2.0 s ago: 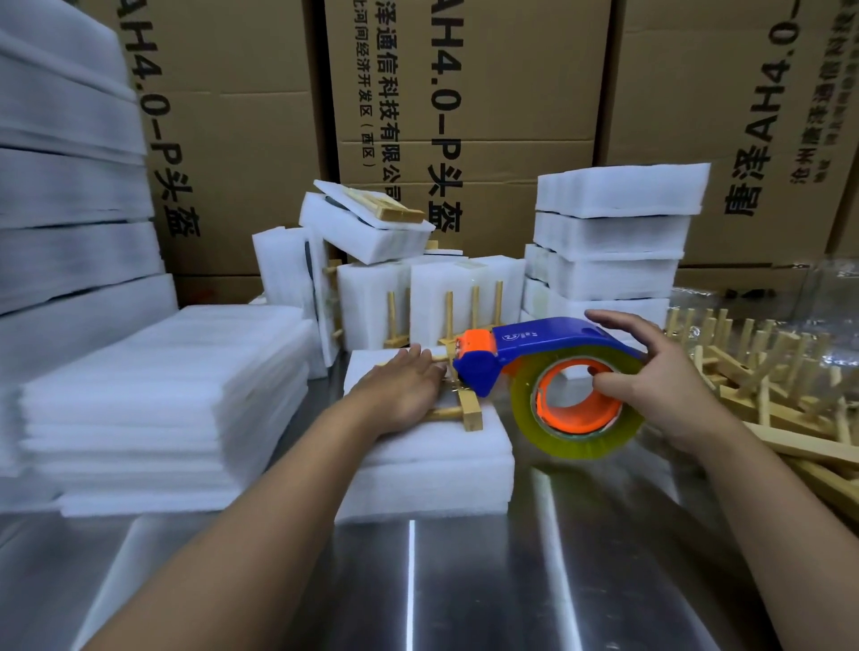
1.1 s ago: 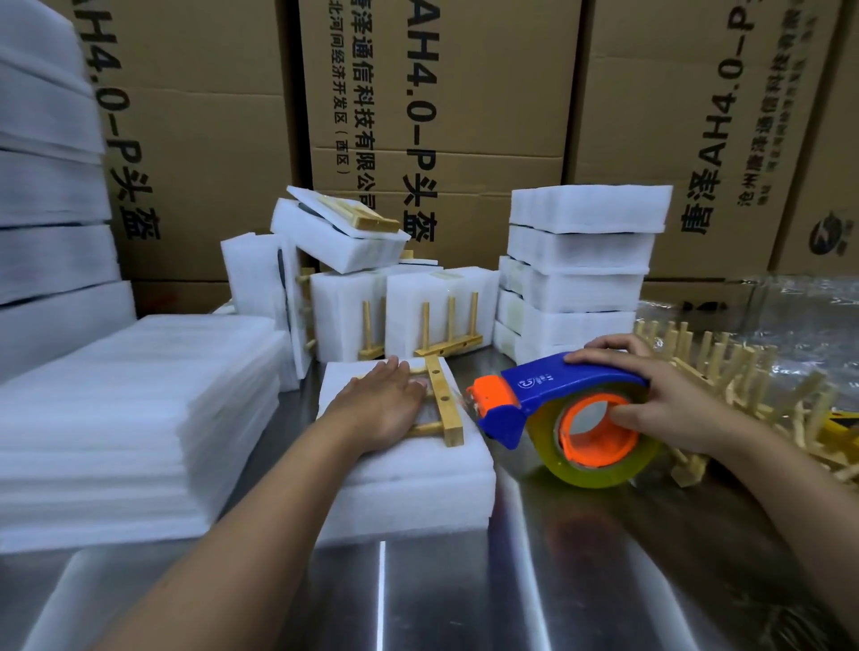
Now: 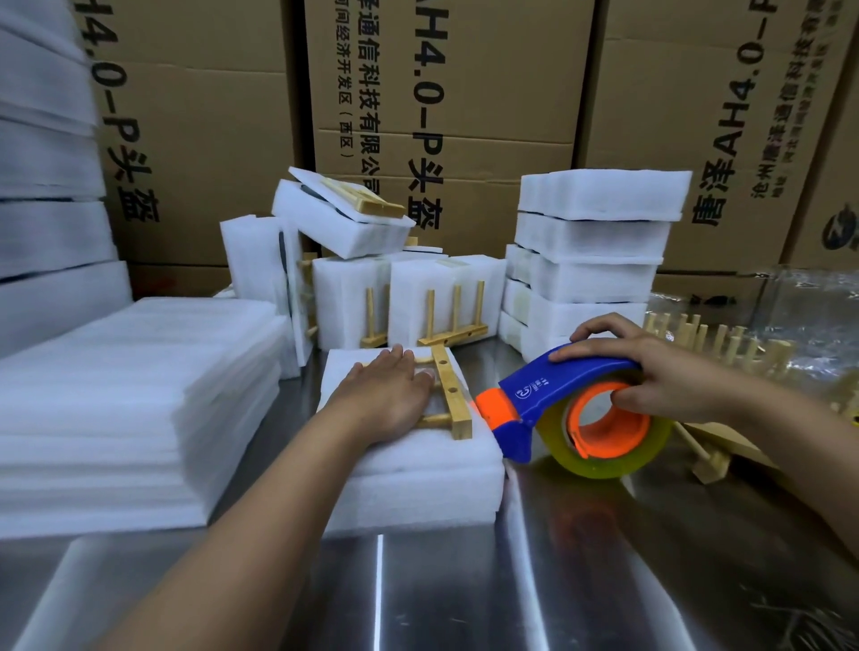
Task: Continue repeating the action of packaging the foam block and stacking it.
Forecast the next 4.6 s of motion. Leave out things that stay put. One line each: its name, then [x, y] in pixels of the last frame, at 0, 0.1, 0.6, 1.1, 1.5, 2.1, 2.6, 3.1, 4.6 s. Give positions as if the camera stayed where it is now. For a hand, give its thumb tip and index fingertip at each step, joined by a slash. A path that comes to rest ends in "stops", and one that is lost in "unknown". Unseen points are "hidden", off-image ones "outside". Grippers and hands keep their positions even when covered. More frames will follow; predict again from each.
blue and orange tape dispenser: [582, 405] [581, 404] [588, 405] [600, 376] [553, 401] [530, 408] [559, 416] stops
white foam package with wooden rack: [413, 450] [413, 450] [413, 450] [413, 450] [413, 450] [413, 450] [413, 450] [399, 441] [418, 421]
left hand: [422, 369]/[409, 345] [421, 368]/[409, 346] [421, 368]/[410, 345] [424, 367]/[410, 344] [424, 368]/[409, 345] [425, 366]/[413, 348] [424, 350]/[416, 340] [320, 324]/[338, 323] [367, 350]/[375, 346]
right hand: [610, 395]/[550, 360] [609, 394]/[547, 359] [597, 381]/[535, 357] [621, 367]/[569, 321] [567, 466]/[544, 391] [515, 395]/[488, 360] [467, 375]/[431, 378] [480, 382]/[438, 377] [494, 406]/[474, 419]

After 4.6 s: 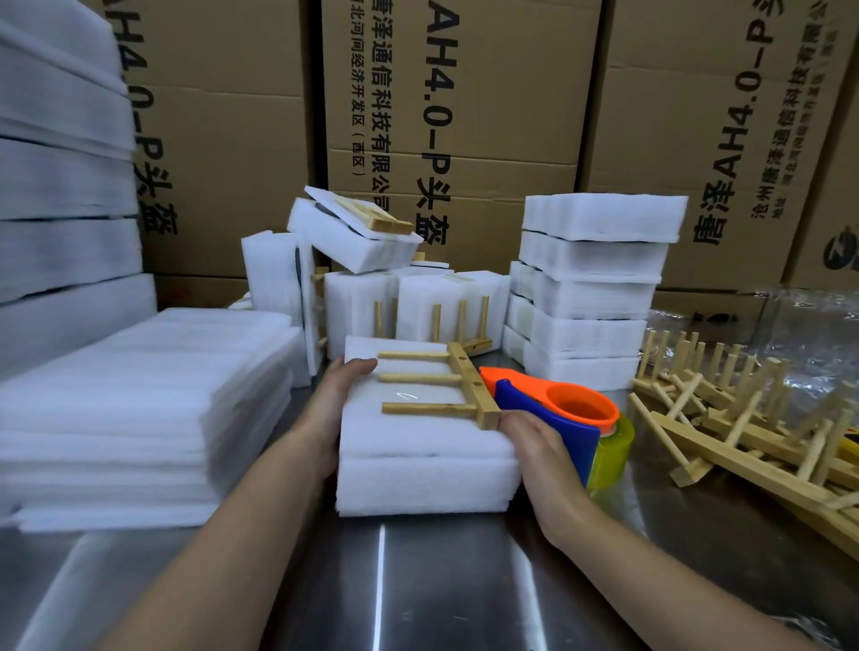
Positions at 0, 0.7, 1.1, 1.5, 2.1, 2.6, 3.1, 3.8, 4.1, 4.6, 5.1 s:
white foam package with wooden rack: [424, 430] [416, 421] [424, 424] [400, 408] [463, 253] [436, 244] [445, 246] stops
white foam block with dark cups: [604, 217] [604, 217] [604, 217] [604, 217] [604, 217] [604, 217] [604, 217] [604, 217] [591, 212] [513, 216] [423, 441]
left hand: [377, 362]/[384, 358] [371, 363]/[380, 330] [394, 387]/[396, 342] [369, 368]/[390, 359] [363, 368]/[372, 360] [390, 381]/[398, 380] [389, 378]/[395, 379] [389, 381]/[397, 380] [389, 383]/[398, 381] [387, 384]/[397, 382] [328, 347]/[377, 361]
right hand: [496, 417]/[477, 429] [488, 392]/[472, 389] [491, 394]/[470, 382] [440, 406]/[459, 346] [507, 250]/[502, 253] [450, 234]/[474, 244] [471, 291]/[480, 258] [585, 232]/[597, 174] [589, 242]/[597, 198] [518, 254]/[522, 219] [370, 496]/[372, 459]

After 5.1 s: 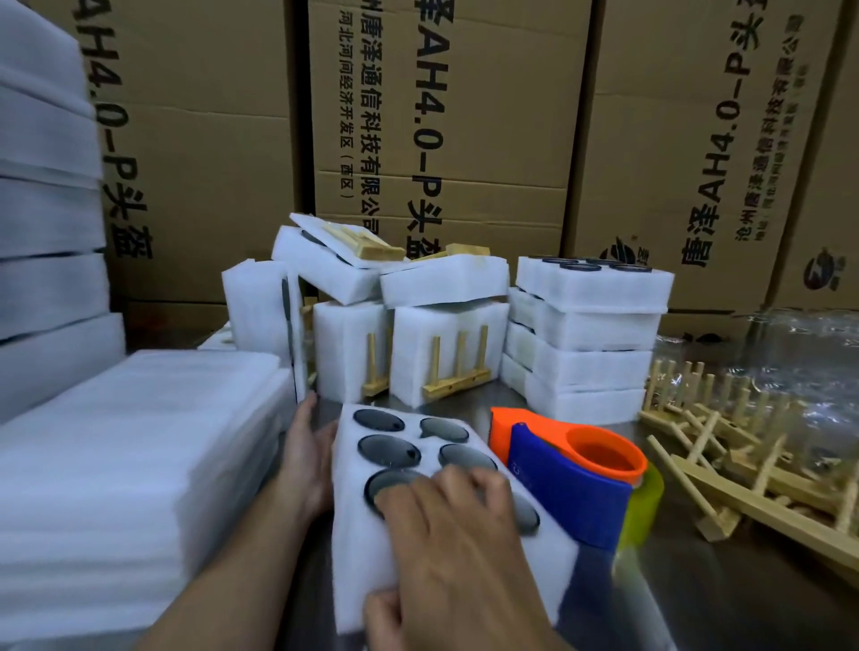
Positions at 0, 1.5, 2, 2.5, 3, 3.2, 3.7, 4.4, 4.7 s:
white foam block with dark cups: [436, 510] [460, 570] stops
thin white foam sheet: [132, 413] [132, 413] [132, 413] [132, 413] [123, 416] [125, 412] [127, 416] [446, 377] [444, 430]
left hand: [321, 389]/[374, 404] [401, 422]/[404, 421] [417, 435]/[401, 408] [244, 401]/[203, 338] [227, 409]/[195, 377] [190, 388]/[201, 355] [220, 419]/[198, 356] [523, 431]/[533, 416] [407, 341]/[419, 298]
right hand: [383, 593]/[382, 542] [443, 432]/[440, 399] [430, 447]/[427, 419] [429, 448]/[427, 418] [427, 449]/[427, 422] [427, 449]/[427, 421] [426, 450]/[425, 422] [497, 363]/[470, 386] [489, 416]/[476, 400]

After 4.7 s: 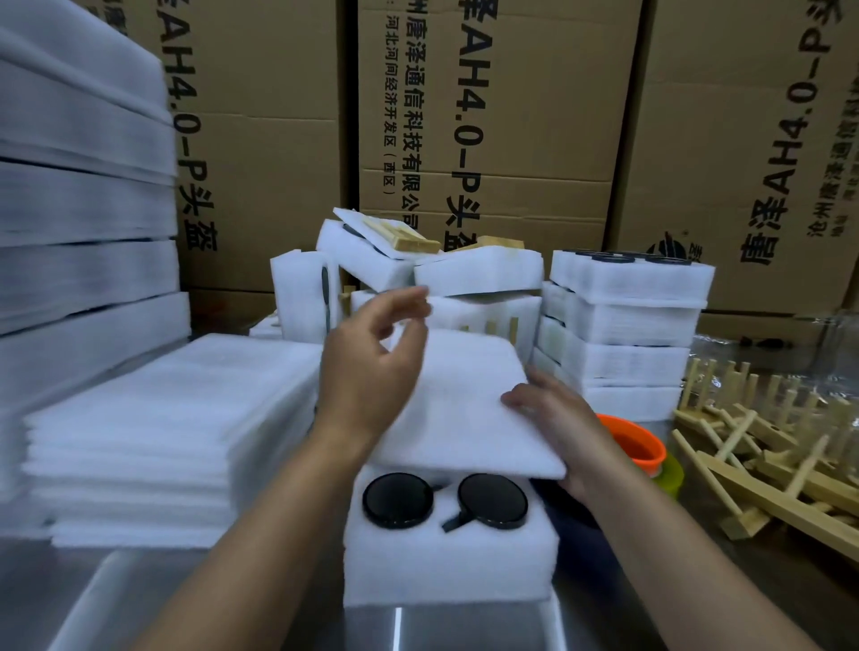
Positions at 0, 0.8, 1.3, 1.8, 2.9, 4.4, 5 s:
thin white foam sheet: [456, 405] [449, 464] stops
wooden three-peg rack: hidden hidden hidden hidden hidden [759, 456] [776, 406]
left hand: [421, 318]/[434, 279] [434, 409]/[403, 374] [436, 417]/[409, 391] [452, 426]/[409, 392] [449, 427]/[409, 393] [509, 446]/[465, 401] [508, 445]/[466, 401]
right hand: [502, 397]/[491, 381] [474, 428]/[461, 417] [476, 430]/[461, 413] [482, 437]/[453, 403] [464, 426]/[470, 410] [680, 441]/[703, 448] [714, 428]/[706, 379]

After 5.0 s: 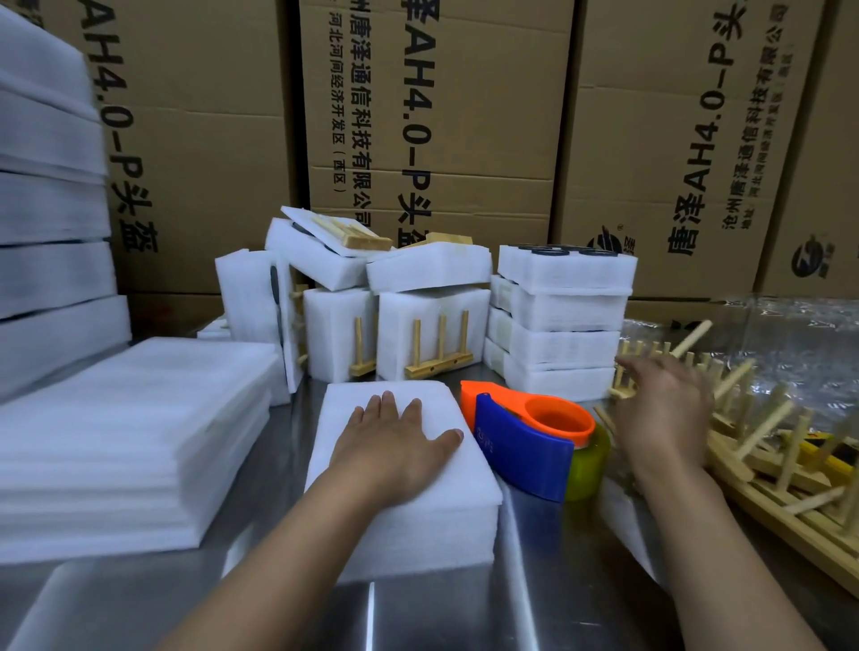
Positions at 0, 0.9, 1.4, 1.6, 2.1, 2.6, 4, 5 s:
blue and orange tape dispenser: [534, 439] [534, 439] [534, 439] [534, 439] [519, 435] [529, 355] [455, 339] [428, 377]
wooden three-peg rack: [682, 376] [429, 400] [409, 423] [433, 426] [432, 426] [430, 428] [409, 422] [409, 422]
left hand: [454, 426]/[417, 389] [407, 417]/[404, 388] [367, 351]/[380, 356] [421, 412]/[399, 388] [431, 402]/[403, 387] [422, 391]/[401, 380] [428, 353]/[426, 310] [333, 316]/[361, 316]
right hand: [633, 399]/[626, 356] [490, 442]/[448, 452] [459, 453]/[433, 471] [478, 415]/[452, 424] [532, 443]/[512, 395] [548, 358]/[533, 362] [452, 406]/[522, 331] [448, 431]/[473, 383]

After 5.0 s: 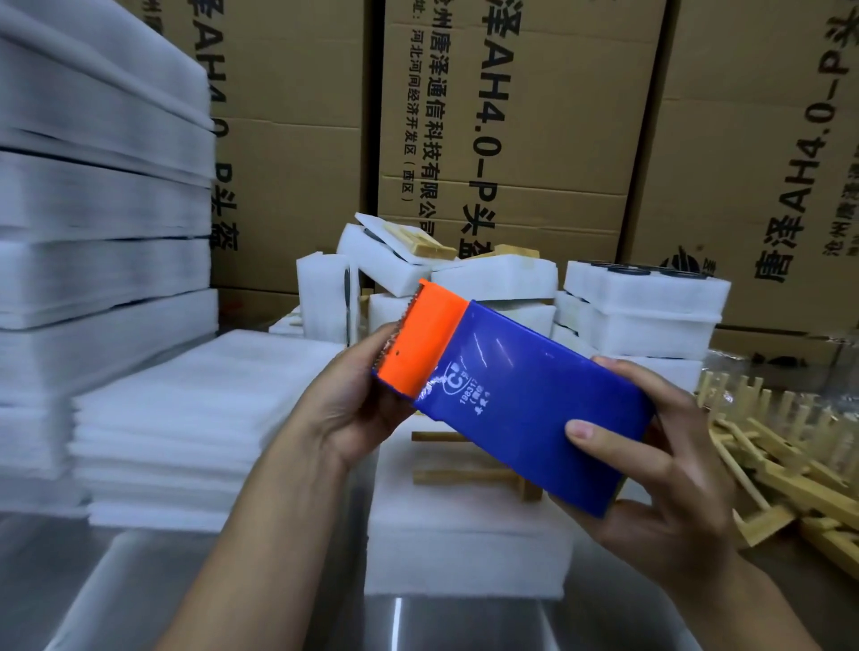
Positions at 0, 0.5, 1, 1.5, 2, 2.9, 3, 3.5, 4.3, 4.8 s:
blue and orange tape dispenser: [523, 396] [520, 405] [538, 386] [661, 392] [674, 415] [659, 444] [657, 446] [649, 452] [644, 461] [708, 445]
left hand: [419, 323]/[442, 325] [418, 342]/[441, 352] [416, 341]/[427, 345] [297, 295]/[299, 304] [322, 383]/[335, 380] unknown
right hand: [536, 455]/[571, 407] [536, 465]/[573, 410] [571, 449]/[592, 377] [691, 411]/[692, 342] [701, 417]/[710, 357] [679, 441]/[670, 393] [679, 441]/[670, 393] [668, 448]/[657, 399] [655, 465]/[649, 410] [736, 456]/[721, 388]

